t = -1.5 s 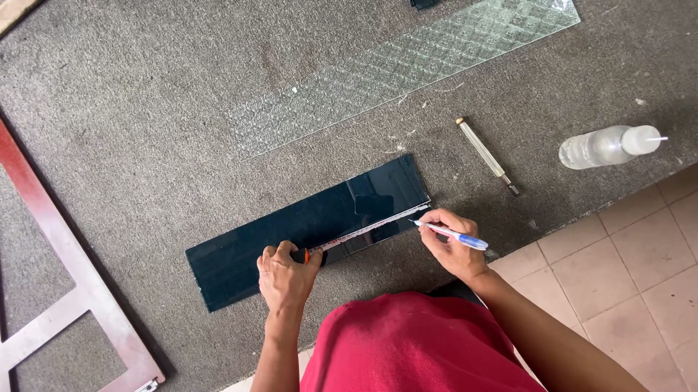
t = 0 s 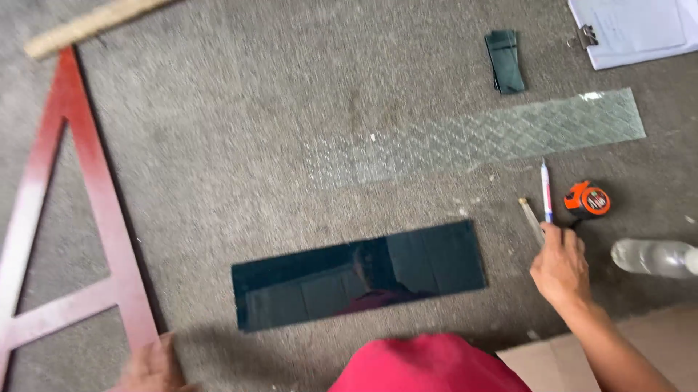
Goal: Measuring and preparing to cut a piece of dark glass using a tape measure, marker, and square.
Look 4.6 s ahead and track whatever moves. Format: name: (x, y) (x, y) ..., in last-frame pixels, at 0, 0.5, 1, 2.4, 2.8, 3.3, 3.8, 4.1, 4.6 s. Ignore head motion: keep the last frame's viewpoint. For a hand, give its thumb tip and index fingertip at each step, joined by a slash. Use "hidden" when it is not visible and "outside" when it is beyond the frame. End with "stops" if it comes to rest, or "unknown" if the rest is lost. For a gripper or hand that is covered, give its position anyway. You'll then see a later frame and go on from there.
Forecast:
large red triangular square: (65, 294) (123, 279) (201, 259) (338, 174) (336, 180) (333, 190) (324, 196) (313, 202) (301, 208)
pen-style glass cutter: (536, 225) (473, 212) (478, 239) (431, 261) (448, 269) (490, 284) (458, 249) (452, 244) (448, 242)
right hand: (541, 253)/(544, 223) (463, 231)/(466, 232) (461, 260)/(456, 260) (425, 278)/(422, 281) (448, 275)/(439, 281) (483, 281)/(476, 275) (439, 233)/(444, 235) (424, 231)/(430, 238) (421, 229)/(428, 235)

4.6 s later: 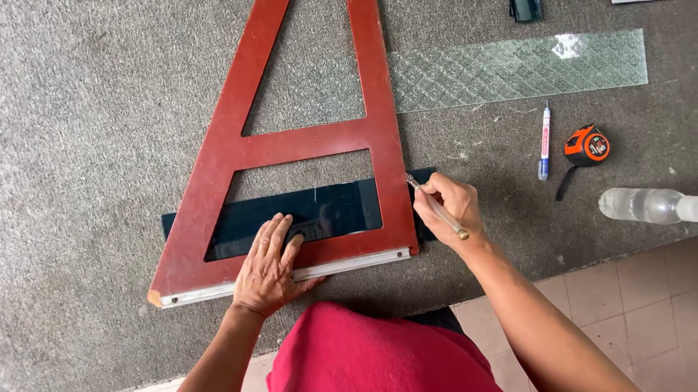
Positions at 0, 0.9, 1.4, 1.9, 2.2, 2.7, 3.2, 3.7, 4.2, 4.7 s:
dark glass sheet: (302, 216) (302, 216) (254, 191) (260, 215) (335, 235) (451, 193) (432, 192) (455, 191) (400, 220) (271, 206)
large red triangular square: (303, 144) (205, 75) (5, 151) outside stops
pen-style glass cutter: (437, 207) (529, 188) (481, 174) stops
left hand: (325, 278)/(299, 236) (293, 253)/(260, 215) unknown
right hand: (419, 190)/(425, 197) (522, 207)/(537, 197) (387, 187)/(399, 181) (403, 188)/(392, 198) (455, 258)/(442, 281) (480, 303)/(454, 286) (459, 301)/(432, 285) (463, 310)/(426, 296) (514, 257)/(489, 272) (411, 226)/(412, 215)

